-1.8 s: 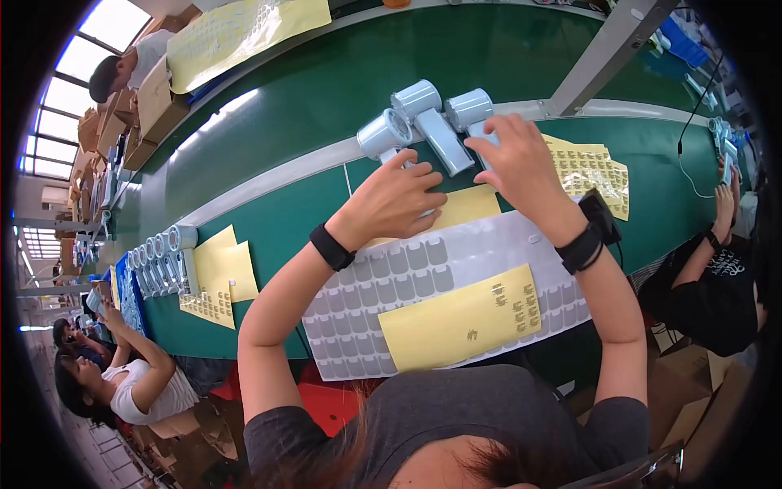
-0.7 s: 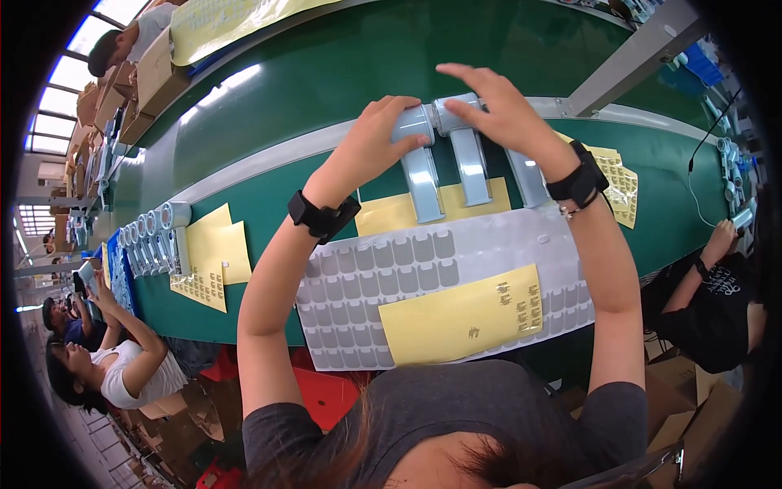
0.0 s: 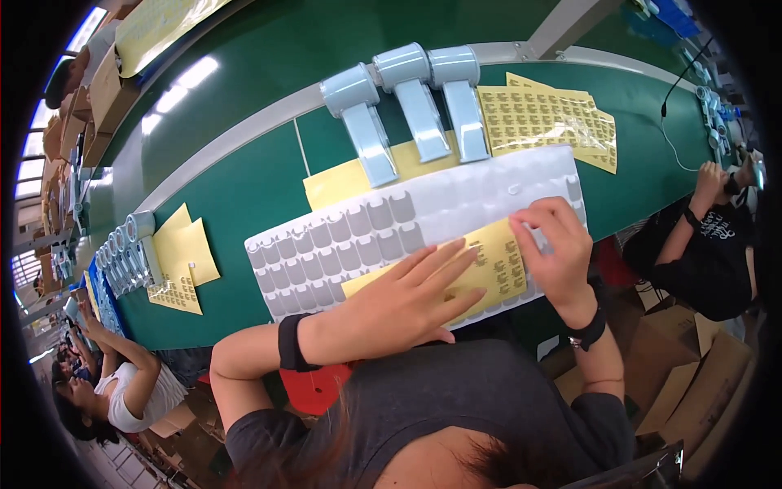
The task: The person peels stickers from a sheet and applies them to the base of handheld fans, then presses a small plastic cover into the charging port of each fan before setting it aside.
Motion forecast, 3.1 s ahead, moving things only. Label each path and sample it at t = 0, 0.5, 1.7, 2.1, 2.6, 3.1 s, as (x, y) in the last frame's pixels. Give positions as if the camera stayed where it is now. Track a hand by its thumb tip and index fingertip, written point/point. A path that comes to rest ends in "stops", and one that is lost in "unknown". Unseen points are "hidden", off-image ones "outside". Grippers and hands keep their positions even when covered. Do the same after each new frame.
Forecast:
small printed label: hidden hidden hidden (492, 258) (482, 144) (483, 142)
left hand: (448, 332)/(486, 287) (451, 319)/(483, 262) (454, 319)/(489, 274) unknown
right hand: (513, 222)/(514, 213) (516, 203)/(522, 200) (490, 237)/(496, 232) (500, 250)/(503, 240) (488, 141)/(496, 138) (496, 247)/(501, 241)

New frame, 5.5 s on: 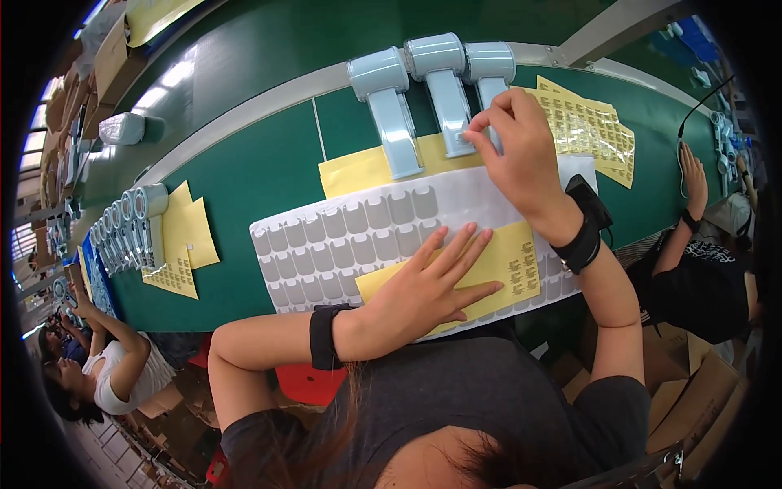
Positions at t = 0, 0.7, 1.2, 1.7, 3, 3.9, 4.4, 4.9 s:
right hand: (475, 128)/(484, 124) (524, 260)/(531, 257) (490, 209)/(498, 196) (416, 151)/(424, 144) (469, 142)/(491, 105) (468, 124)/(493, 100) (465, 132)/(487, 108) (552, 163)/(580, 150)

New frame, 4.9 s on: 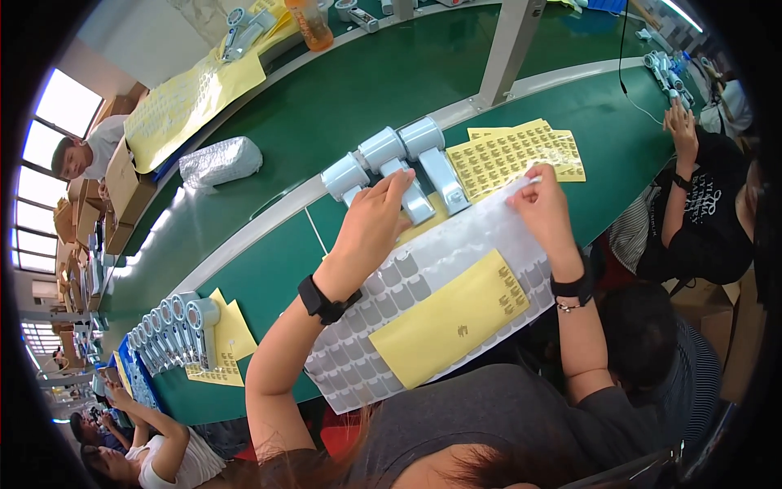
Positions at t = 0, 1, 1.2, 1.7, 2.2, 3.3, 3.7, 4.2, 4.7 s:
light blue handheld fan: (348, 183) (348, 183) (348, 183) (348, 183) (348, 183) (368, 176) (305, 169) (302, 144) (331, 105)
light blue handheld fan: (396, 170) (396, 170) (396, 170) (396, 170) (396, 170) (392, 147) (324, 142) (312, 122) (356, 91)
light blue handheld fan: (435, 163) (435, 163) (435, 163) (435, 163) (435, 163) (426, 141) (347, 118) (328, 96) (389, 85)
left hand: (409, 221)/(409, 175) (484, 342)/(516, 296) (485, 342)/(518, 295) (489, 340)/(516, 293) (445, 306)/(453, 260) (360, 148)/(345, 118) (290, 139)/(278, 114) (274, 138)/(262, 113) (253, 355)/(228, 343)
right hand: (505, 194)/(522, 173) (507, 263)/(512, 257) (507, 264)/(512, 256) (490, 226)/(494, 221) (429, 199)/(434, 192) (375, 128)/(391, 70) (305, 123)/(319, 62) (297, 115)/(290, 79) (331, 127)/(320, 84)

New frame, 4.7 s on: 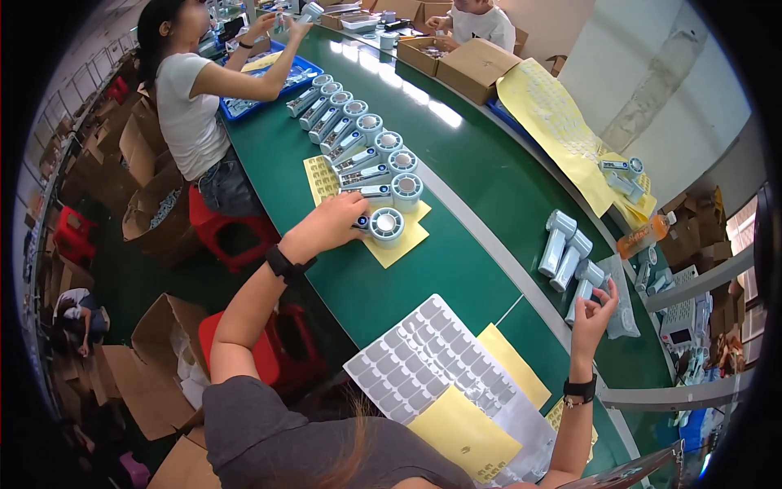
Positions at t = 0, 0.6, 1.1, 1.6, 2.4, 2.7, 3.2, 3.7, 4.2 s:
light blue handheld fan: (370, 224) (418, 209) (512, 289) (566, 370) (575, 384) (575, 384) (575, 384) (575, 384) (577, 375)
light blue handheld fan: (389, 191) (409, 184) (518, 268) (571, 349) stops
light blue handheld fan: (384, 169) (402, 161) (519, 243) (582, 308) (539, 334) (559, 333) stops
left hand: (365, 246)/(373, 217) (400, 229)/(402, 201) (491, 304)/(493, 279) (566, 315)/(571, 297) (512, 316)/(524, 286) (508, 313)/(539, 306) (489, 328)/(509, 348) (534, 368)/(552, 384) (564, 378)/(584, 381)
right hand: (581, 296)/(611, 280) (579, 340)/(604, 322) (542, 330)/(573, 312) (577, 354)/(600, 348) (520, 444)/(522, 446) (510, 445)/(514, 447) (516, 455)/(523, 452) (527, 454)/(532, 449) (499, 479)/(508, 475)

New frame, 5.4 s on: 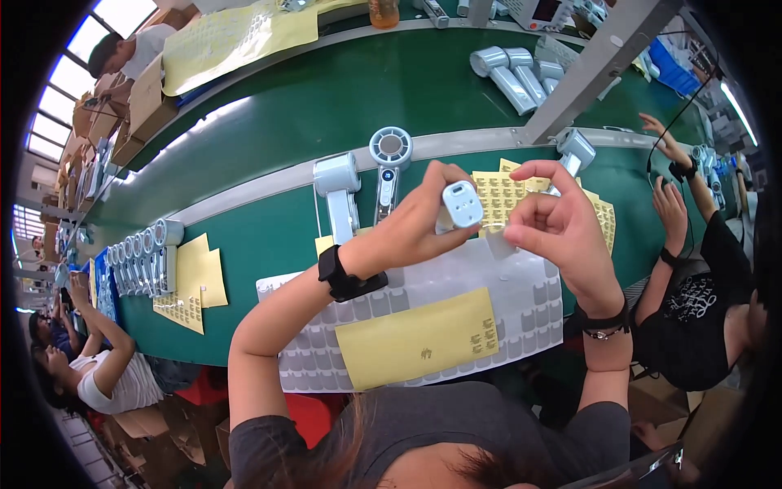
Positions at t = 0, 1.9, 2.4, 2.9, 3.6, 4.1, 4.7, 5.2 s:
light blue handheld fan: (459, 207) (466, 219) (446, 146) (452, 159) stops
light blue handheld fan: (389, 171) (389, 171) (389, 171) (389, 171) (389, 171) (395, 143) (435, 214) (446, 231)
gray cover sticker: (499, 244) (486, 232) hidden hidden hidden hidden hidden hidden
gray cover sticker: hidden hidden hidden hidden hidden (551, 269) (471, 219) (453, 233)
left hand: (473, 230)/(468, 184) (492, 256)/(491, 222) (474, 214)/(483, 201) (369, 211)/(391, 208) (363, 203)/(387, 204) (385, 186)/(402, 183) (456, 244)/(450, 200) (455, 257)/(463, 217)
right hand: (507, 234)/(516, 195) (495, 233)/(526, 199) (509, 259)/(511, 237) (552, 291)/(554, 281) (552, 294)/(556, 292) (561, 278)/(567, 271) (474, 217)/(487, 181) (460, 232)/(484, 182)

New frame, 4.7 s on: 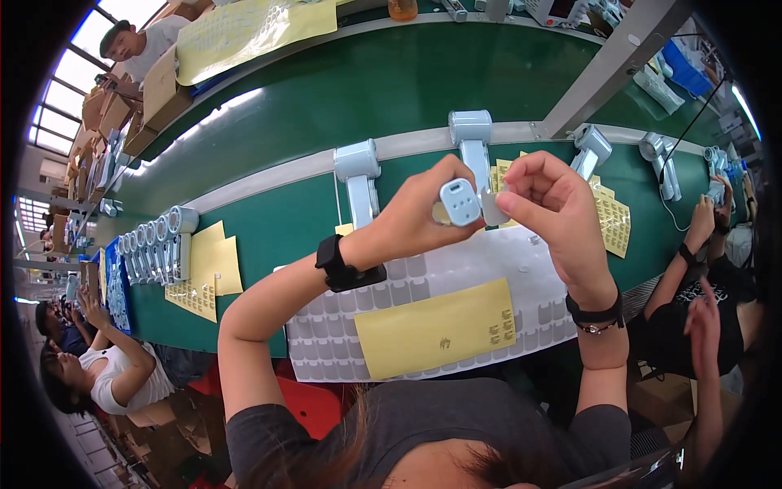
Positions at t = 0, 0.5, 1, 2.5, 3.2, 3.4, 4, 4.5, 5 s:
light blue handheld fan: (458, 203) (467, 220) (470, 219) (424, 163) stops
light blue handheld fan: (359, 181) (359, 181) (359, 181) (372, 191) (352, 193) (361, 209) (359, 213) (351, 185) (345, 165)
gray cover sticker: (494, 209) (475, 222) (476, 221) hidden hidden hidden hidden hidden hidden
gray cover sticker: hidden hidden hidden (564, 260) (583, 245) (443, 248) (384, 221) (384, 221) hidden
left hand: (476, 234)/(470, 190) (474, 248)/(484, 207) (475, 247)/(485, 207) (346, 201)/(377, 194) (365, 219)/(378, 185) (378, 225)/(383, 189) (382, 234)/(385, 192) unknown
right hand: (497, 206)/(509, 172) (482, 222)/(506, 173) (483, 218)/(512, 176) (570, 257)/(574, 246) (591, 246)/(598, 241) (450, 242)/(463, 221) (390, 219)/(417, 174) (388, 220)/(419, 177) (459, 194)/(488, 167)

